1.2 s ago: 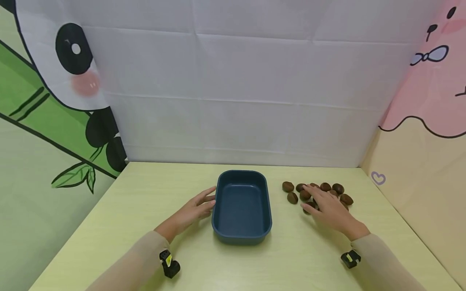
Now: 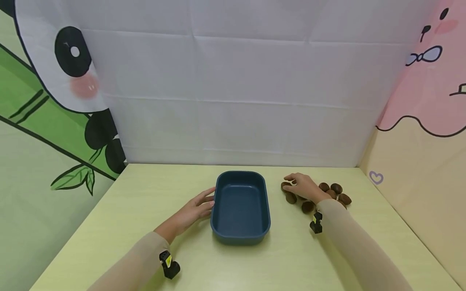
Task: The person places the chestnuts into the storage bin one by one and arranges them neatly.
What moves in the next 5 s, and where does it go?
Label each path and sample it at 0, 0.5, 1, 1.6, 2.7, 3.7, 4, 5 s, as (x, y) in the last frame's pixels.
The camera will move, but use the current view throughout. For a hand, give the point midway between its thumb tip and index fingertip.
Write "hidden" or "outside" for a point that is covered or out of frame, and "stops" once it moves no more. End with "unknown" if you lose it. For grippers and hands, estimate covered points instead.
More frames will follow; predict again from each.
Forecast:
brown chestnut: (285, 186) (285, 186) (279, 176) (251, 167) (228, 186) stops
right hand: (277, 182) (276, 182) (269, 175) (242, 166) (219, 185) (223, 175) (232, 174) (281, 194)

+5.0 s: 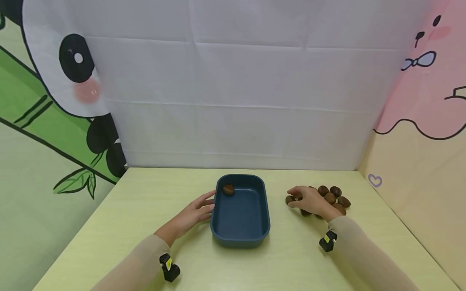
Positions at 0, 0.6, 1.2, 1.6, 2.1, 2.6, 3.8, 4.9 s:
brown chestnut: (290, 200) (289, 200) (283, 189) (266, 178) (241, 179) (225, 192) (225, 198) (225, 199)
right hand: (281, 197) (280, 199) (274, 188) (257, 179) (232, 180) (216, 191) (219, 196) (240, 182)

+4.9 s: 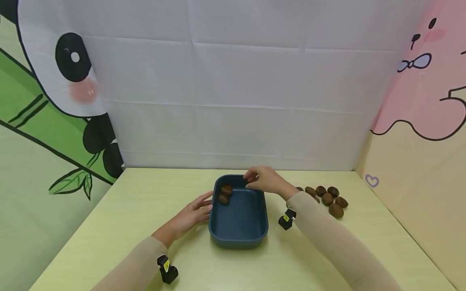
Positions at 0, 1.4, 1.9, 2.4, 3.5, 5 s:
dark brown chestnut: hidden (304, 211) (303, 211) (292, 200) (235, 192) (222, 206)
right hand: (239, 183) (294, 211) (293, 211) (282, 200) (226, 193) (215, 205)

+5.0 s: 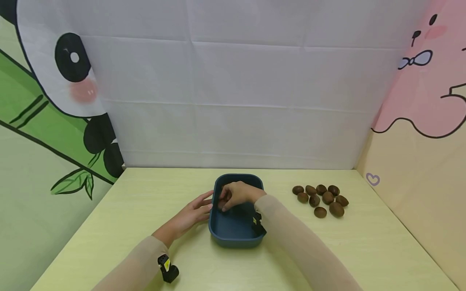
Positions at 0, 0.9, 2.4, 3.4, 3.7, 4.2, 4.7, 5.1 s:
brown chestnut: (303, 197) hidden (302, 196) (284, 185) (267, 182) (238, 196) (224, 210) (221, 213)
right hand: (215, 204) (247, 181) (292, 197) (274, 186) (257, 184) (229, 198) (216, 211) (214, 214)

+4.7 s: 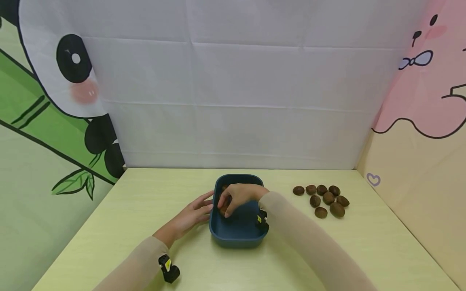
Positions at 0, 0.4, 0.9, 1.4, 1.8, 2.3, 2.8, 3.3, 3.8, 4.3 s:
dark brown chestnut: (299, 191) (299, 191) (299, 191) (299, 191) (299, 191) (299, 191) (298, 190) (297, 190) (296, 187) (290, 182)
right hand: (216, 211) (214, 215) (215, 215) (221, 202) (239, 187) (277, 180) (288, 185) (288, 191) (288, 187) (281, 181)

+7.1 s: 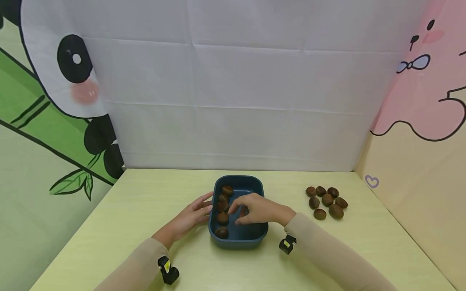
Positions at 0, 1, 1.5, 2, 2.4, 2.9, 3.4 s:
brown chestnut: (320, 214) (320, 214) (319, 213) (317, 216) (314, 216) (302, 205) (276, 188)
right hand: (227, 219) (289, 205) (308, 210) (308, 216) (305, 216) (293, 205) (267, 188)

